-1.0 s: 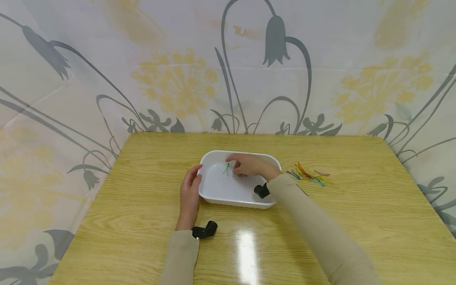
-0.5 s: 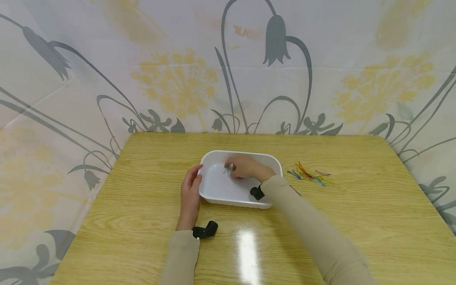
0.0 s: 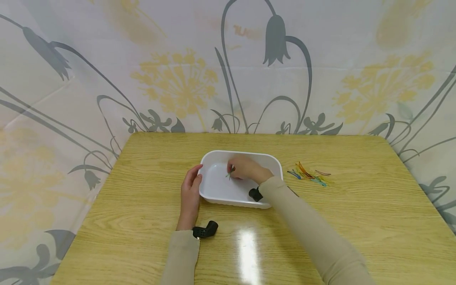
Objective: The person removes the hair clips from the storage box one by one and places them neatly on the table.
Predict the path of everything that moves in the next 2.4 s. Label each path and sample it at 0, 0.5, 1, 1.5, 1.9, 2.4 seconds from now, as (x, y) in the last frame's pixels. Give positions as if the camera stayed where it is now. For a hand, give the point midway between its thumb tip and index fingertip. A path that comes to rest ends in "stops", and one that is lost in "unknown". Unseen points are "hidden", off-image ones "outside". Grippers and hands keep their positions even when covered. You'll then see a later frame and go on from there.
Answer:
green hair clip: (229, 174) (231, 178) (232, 174) (244, 167) (264, 169) hidden
right hand: (233, 174) (237, 176) (240, 176) (251, 170) (271, 171) unknown

